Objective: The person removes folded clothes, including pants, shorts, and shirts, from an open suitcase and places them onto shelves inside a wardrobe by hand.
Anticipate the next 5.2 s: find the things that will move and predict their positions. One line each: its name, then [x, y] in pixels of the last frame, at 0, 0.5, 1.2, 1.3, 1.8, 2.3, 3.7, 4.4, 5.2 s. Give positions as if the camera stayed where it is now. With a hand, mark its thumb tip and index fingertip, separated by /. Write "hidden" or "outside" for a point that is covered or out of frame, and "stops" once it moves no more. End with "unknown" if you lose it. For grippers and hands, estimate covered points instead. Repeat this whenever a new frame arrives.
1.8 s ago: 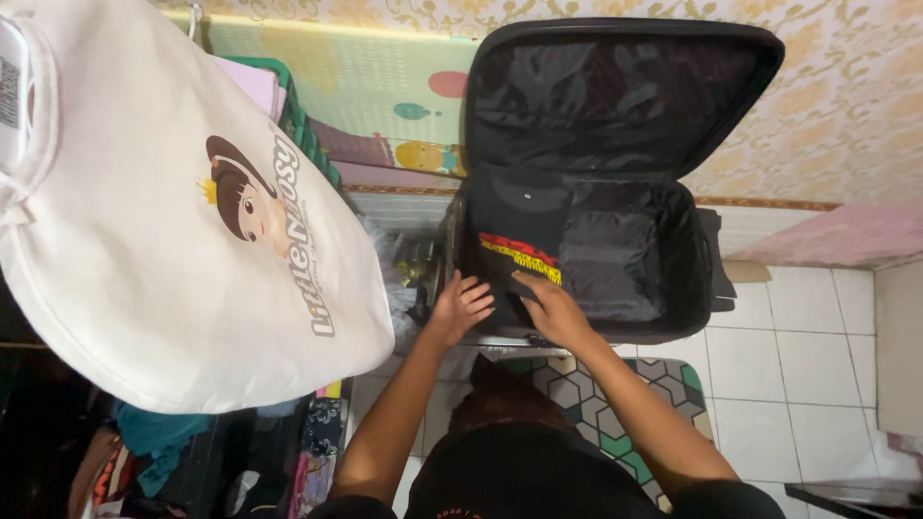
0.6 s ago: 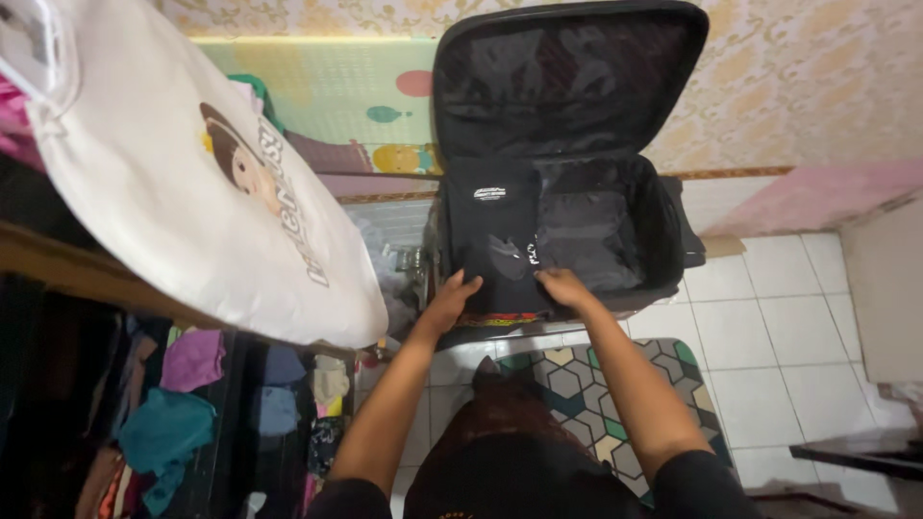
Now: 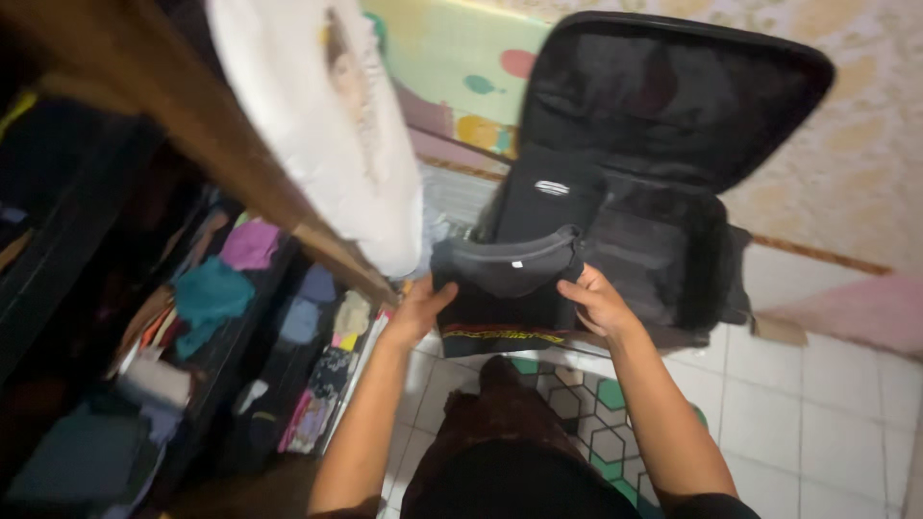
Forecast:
black T-shirt with red and yellow print: [505, 291] [280, 326] [3, 187] outside [63, 130] [115, 162] [135, 177] [29, 136] hidden
left hand: [456, 288]/[465, 272] [227, 342]/[242, 325] outside/[13, 264] outside outside outside [101, 186]/[101, 180] [142, 219]/[145, 203] [469, 260]/[471, 257]
right hand: [560, 284]/[550, 265] [356, 304]/[343, 292] [72, 111]/[67, 97] [29, 71]/[25, 58] [36, 22]/[45, 9] [71, 55]/[59, 38] [95, 148]/[98, 121] [143, 199]/[142, 176] [541, 261]/[541, 257]

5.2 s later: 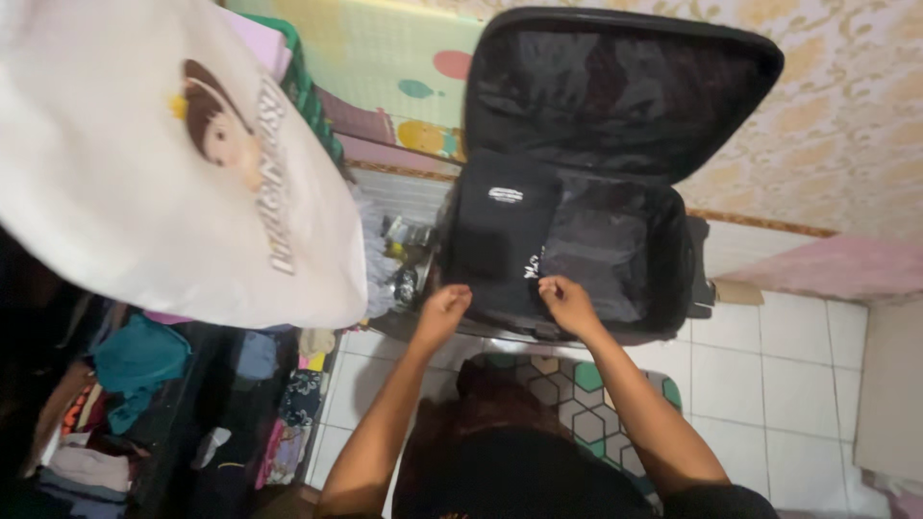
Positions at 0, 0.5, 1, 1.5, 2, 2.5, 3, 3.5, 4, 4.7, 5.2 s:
black T-shirt with white logo: [500, 242] [500, 239] [513, 228] [520, 290] [508, 290] [512, 288] [498, 294] [379, 338] [60, 480] outside outside
left hand: [468, 297]/[468, 291] [474, 297]/[473, 290] [461, 290]/[480, 303] [485, 328]/[493, 317] [472, 339]/[468, 334] [485, 289]/[457, 262] [474, 303]/[453, 273] [354, 373]/[349, 346] [73, 512]/[55, 489] outside outside
right hand: [541, 289]/[540, 284] [532, 301]/[540, 300] [549, 270]/[546, 260] [578, 348]/[570, 334] [562, 304]/[571, 300] [542, 289]/[547, 288] [532, 296]/[528, 282] [445, 347]/[433, 335] [240, 405]/[249, 381] outside outside

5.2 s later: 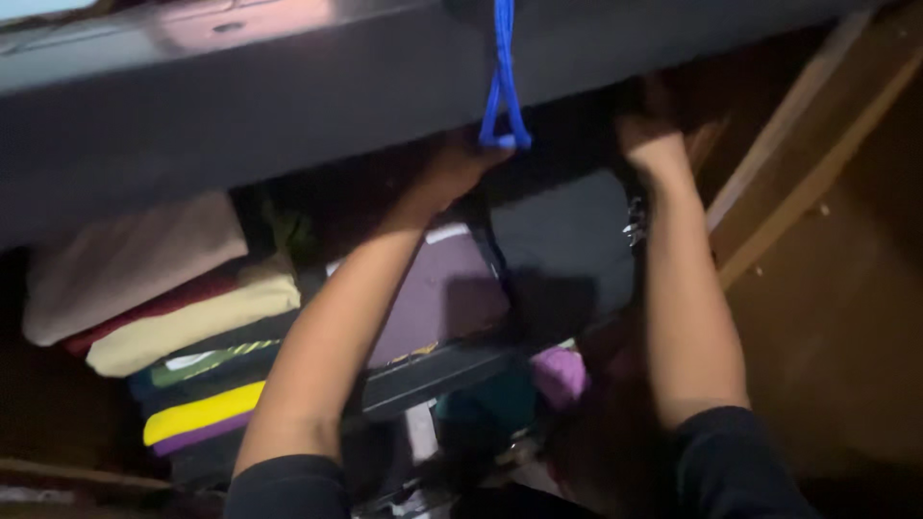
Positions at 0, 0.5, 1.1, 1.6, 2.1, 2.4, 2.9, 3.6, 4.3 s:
black T-shirt with white logo: [562, 216] [550, 238] [563, 272] [548, 261] [556, 230] [548, 176] stops
left hand: [511, 144]/[492, 100] [434, 139]/[411, 120] [423, 155]/[401, 139] [474, 159]/[457, 141] [536, 212]/[527, 188] [542, 225]/[541, 188] [642, 446]/[654, 413] outside outside
right hand: [627, 116]/[637, 67] [578, 125]/[585, 90] [532, 155]/[533, 125] [528, 169]/[530, 143] [536, 189]/[554, 174] [547, 204]/[569, 167] [643, 431]/[652, 389] outside outside

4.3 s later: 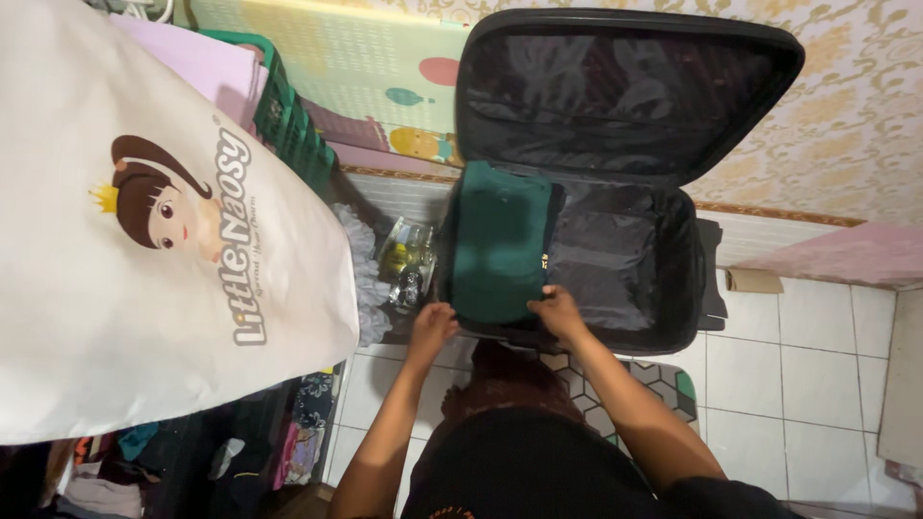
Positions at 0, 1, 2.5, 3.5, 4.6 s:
green folded shirt: [499, 245] [501, 303] [482, 323] [159, 361] outside
left hand: [447, 308]/[451, 305] [468, 344]/[470, 331] [454, 336]/[461, 318] [13, 486]/outside outside
right hand: [528, 304]/[538, 291] [557, 342]/[554, 331] [514, 341]/[506, 318] [154, 356]/[169, 344] outside

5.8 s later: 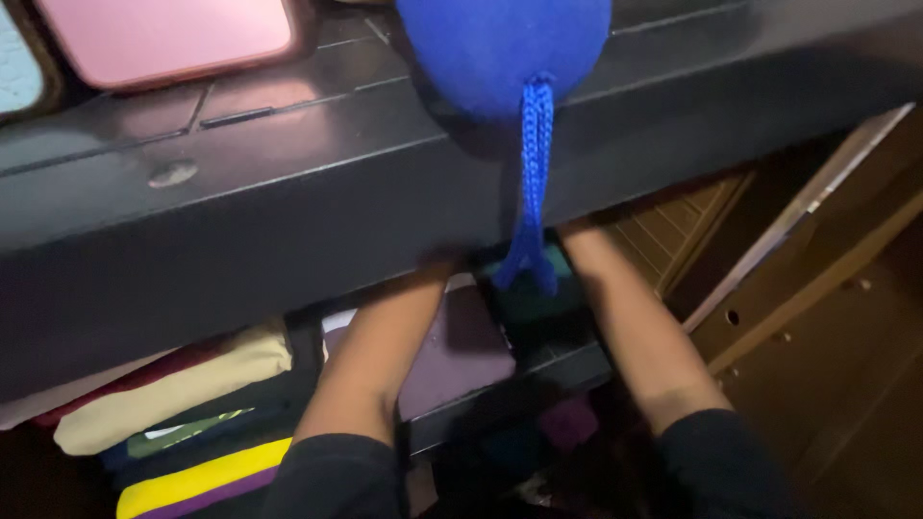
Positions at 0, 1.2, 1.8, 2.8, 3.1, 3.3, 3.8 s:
green folded shirt: [534, 285] [509, 173] [493, 140] [507, 187] [507, 187] [507, 187] hidden
left hand: [457, 184]/[441, 174] [495, 193]/[497, 162] [474, 147]/[468, 129] [514, 246]/[531, 186] [537, 257]/[535, 198] [596, 336]/[602, 304] outside
right hand: [508, 177]/[513, 154] [539, 200]/[557, 194] [519, 237]/[489, 185] [536, 236]/[545, 197] [548, 285]/[562, 247] [588, 404]/[583, 358] outside

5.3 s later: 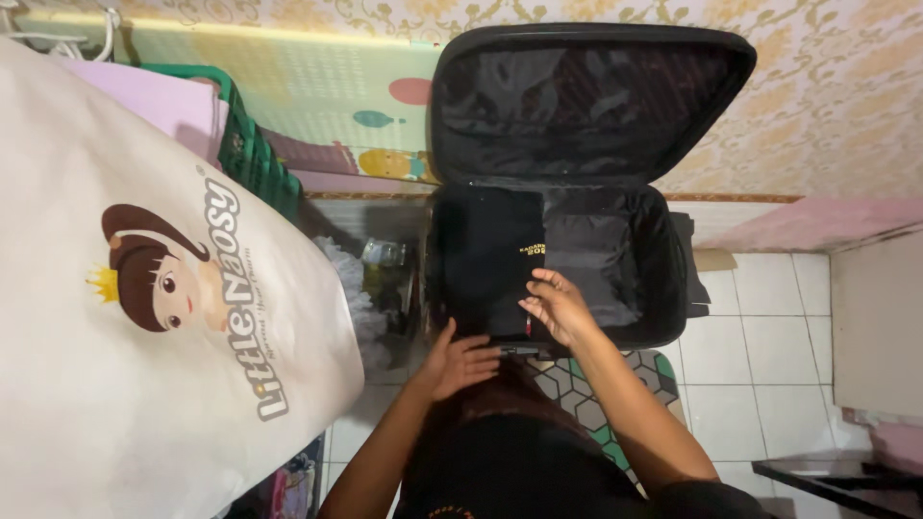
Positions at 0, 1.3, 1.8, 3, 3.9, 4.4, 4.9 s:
black T-shirt with small yellow lettering: [493, 259] [497, 310] [525, 302] [289, 412] outside outside outside
left hand: [451, 318]/[489, 339] [466, 347]/[460, 344] [470, 297]/[463, 283] [279, 398]/[268, 372] outside outside outside
right hand: [531, 284]/[534, 273] [533, 271]/[521, 277] [568, 298]/[555, 285] [380, 346]/[375, 345] outside outside outside

